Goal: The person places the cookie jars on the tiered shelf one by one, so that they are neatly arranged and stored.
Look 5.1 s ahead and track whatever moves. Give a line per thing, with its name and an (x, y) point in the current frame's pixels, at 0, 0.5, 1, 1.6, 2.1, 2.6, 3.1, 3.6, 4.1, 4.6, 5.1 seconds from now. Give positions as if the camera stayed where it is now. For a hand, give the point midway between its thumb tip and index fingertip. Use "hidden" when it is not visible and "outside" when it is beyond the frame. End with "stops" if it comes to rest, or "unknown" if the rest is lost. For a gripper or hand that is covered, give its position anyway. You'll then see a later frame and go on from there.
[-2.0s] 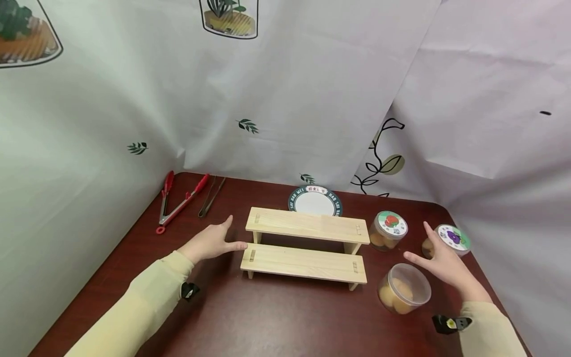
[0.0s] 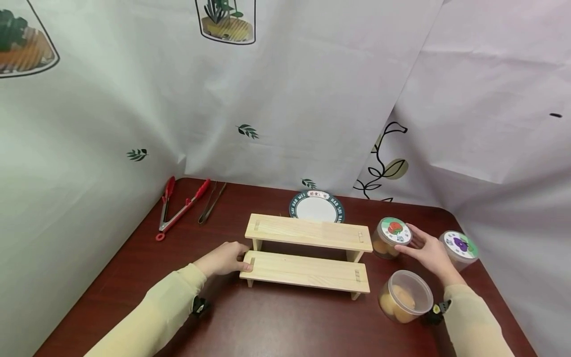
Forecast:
cookie jar with red fruit lid: (392, 236) (392, 239) (402, 236) (408, 230) (393, 227) (368, 222) (340, 219) (323, 218) (301, 216) (292, 215) (290, 215)
right hand: (402, 236) (404, 238) (420, 235) (426, 231) (411, 227) (386, 221) (355, 216) (334, 213) (310, 211) (299, 211) (296, 210)

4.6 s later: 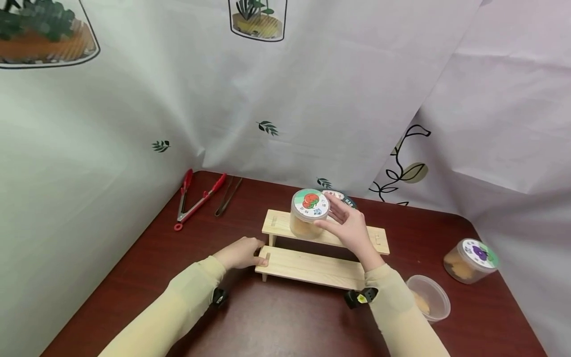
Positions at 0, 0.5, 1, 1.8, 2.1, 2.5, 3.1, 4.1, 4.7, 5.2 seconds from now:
right hand: (317, 209) (315, 208) (328, 210) (371, 221) (391, 227) (421, 238) (460, 251) (501, 266) (496, 264) (490, 262)

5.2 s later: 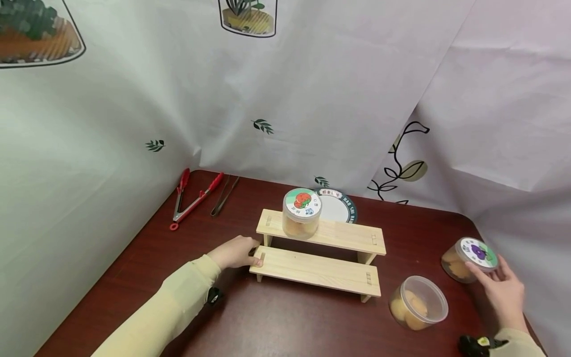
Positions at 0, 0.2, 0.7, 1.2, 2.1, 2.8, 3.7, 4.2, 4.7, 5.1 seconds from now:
cookie jar with purple grape lid: (468, 260) (467, 259) (464, 257) (455, 248) (436, 241) (403, 235) (365, 222) stops
right hand: (491, 263) (489, 263) (486, 261) (475, 250) (455, 240) (417, 233) (374, 218) (373, 219) (378, 222) (397, 232)

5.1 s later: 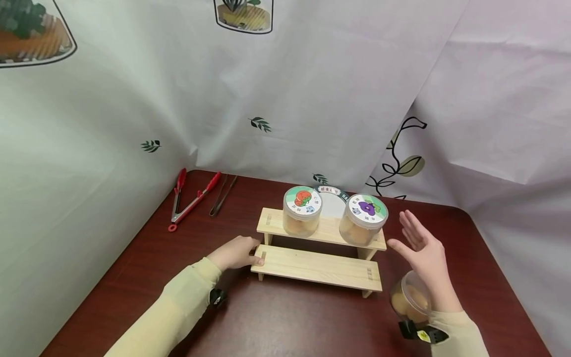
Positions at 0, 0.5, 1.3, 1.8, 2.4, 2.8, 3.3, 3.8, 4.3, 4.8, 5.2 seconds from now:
plain clear cookie jar: (414, 297) (414, 297) (414, 297) (419, 297) (419, 296) (419, 295) (419, 292) (404, 284) (385, 278) (357, 271) (335, 267)
right hand: (397, 227) (408, 251) (434, 286) (426, 292) (425, 292) (426, 291) (427, 286) (414, 279) (391, 275) (360, 268) (336, 265)

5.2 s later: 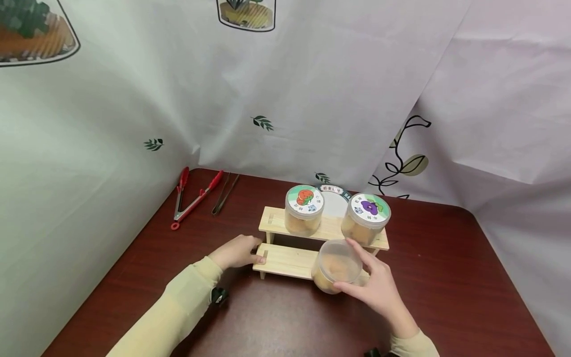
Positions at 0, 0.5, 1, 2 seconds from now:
plain clear cookie jar: (337, 267) (321, 265) (308, 262) (304, 258)
right hand: (338, 264) (320, 263) (306, 259) (304, 254)

